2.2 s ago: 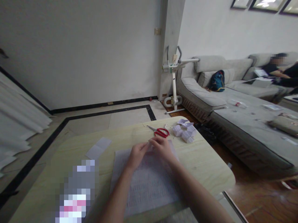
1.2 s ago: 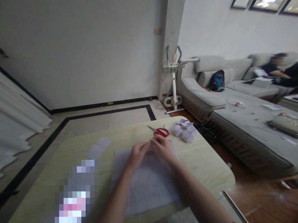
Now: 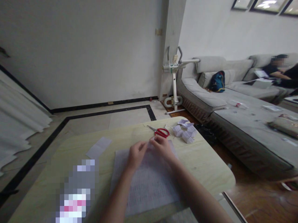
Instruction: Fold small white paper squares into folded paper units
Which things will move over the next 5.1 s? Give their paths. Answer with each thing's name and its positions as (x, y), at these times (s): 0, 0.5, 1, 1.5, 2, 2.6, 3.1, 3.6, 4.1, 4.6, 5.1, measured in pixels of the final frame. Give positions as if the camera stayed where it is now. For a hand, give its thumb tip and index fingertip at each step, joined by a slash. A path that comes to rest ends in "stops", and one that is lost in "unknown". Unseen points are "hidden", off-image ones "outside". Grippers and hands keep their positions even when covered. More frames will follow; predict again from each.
right hand: (151, 141)/(152, 144) (150, 141)/(152, 145) (151, 140)/(154, 145) (150, 141)/(152, 146) (153, 138)/(154, 142) (154, 138)/(151, 138) (152, 139)/(150, 137) (150, 141)/(151, 140) (150, 141)/(151, 143) (151, 141)/(152, 144) (153, 139)/(154, 143)

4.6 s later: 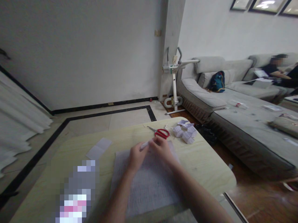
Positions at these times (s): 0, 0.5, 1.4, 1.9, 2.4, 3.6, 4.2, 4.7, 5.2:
left hand: (150, 145)/(150, 147) (150, 146)/(151, 147) (150, 147)/(151, 148) (147, 144)/(148, 144) (144, 142)/(145, 144) (145, 142)/(146, 143) (147, 143)/(148, 147) (151, 146)/(151, 151) (151, 146)/(151, 151)
right hand: (151, 141)/(152, 144) (153, 140)/(154, 144) (152, 141)/(154, 146) (149, 143)/(150, 146) (146, 148)/(148, 149) (148, 143)/(149, 146) (151, 140)/(154, 145) stops

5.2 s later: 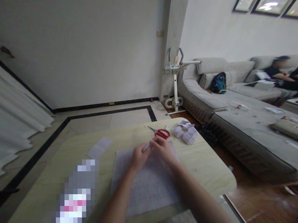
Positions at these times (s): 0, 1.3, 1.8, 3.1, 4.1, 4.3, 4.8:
left hand: (152, 146)/(151, 151) (146, 142)/(145, 137) (145, 142)/(146, 140) (145, 142)/(145, 140) (146, 142)/(146, 147) stops
right hand: (151, 141)/(152, 145) (150, 143)/(151, 139) (150, 149)/(146, 143) (151, 142)/(151, 144) (151, 142)/(151, 146) stops

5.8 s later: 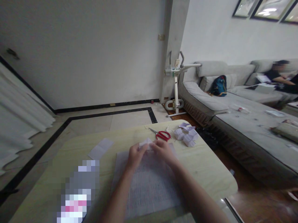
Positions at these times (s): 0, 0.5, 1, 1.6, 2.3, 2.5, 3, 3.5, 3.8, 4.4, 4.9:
left hand: (147, 144)/(147, 151) (147, 144)/(147, 153) (148, 145)/(148, 153) (146, 143)/(146, 152) (145, 143)/(146, 150) (143, 142)/(147, 145) (146, 144)/(146, 140) (147, 144)/(147, 141) (147, 144)/(146, 143) (147, 143)/(148, 145) (148, 144)/(149, 147)
right hand: (151, 144)/(152, 149) (150, 146)/(151, 150) (152, 144)/(152, 149) (152, 143)/(154, 149) (151, 144)/(151, 146) (152, 143)/(153, 146) (152, 143)/(154, 138) (150, 144)/(149, 142) (151, 143)/(151, 143) (153, 142)/(153, 147) (152, 144)/(150, 145)

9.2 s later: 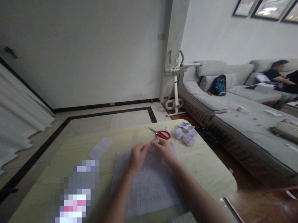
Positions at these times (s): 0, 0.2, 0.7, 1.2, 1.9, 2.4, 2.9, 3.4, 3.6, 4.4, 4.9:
small white paper square: (153, 144) (152, 145) (152, 145) (151, 144) (149, 141) (146, 145) (142, 142) (146, 143) (147, 143) (150, 142) (150, 142)
left hand: (150, 145)/(152, 145) (149, 145)/(151, 145) (149, 144)/(150, 147) (147, 144)/(148, 146) (146, 144)/(147, 145) (146, 143)/(146, 145) (142, 141)/(141, 143) (145, 142)/(146, 147) (145, 142)/(147, 147) (152, 147)/(150, 140) (150, 145)/(149, 139)
right hand: (152, 142)/(151, 144) (153, 142)/(153, 143) (152, 143)/(152, 144) (152, 142)/(151, 143) (150, 143)/(150, 145) (151, 143)/(151, 147) (147, 149)/(148, 150) (152, 142)/(153, 147) (152, 142)/(153, 147) (151, 143)/(152, 140) (153, 142)/(151, 141)

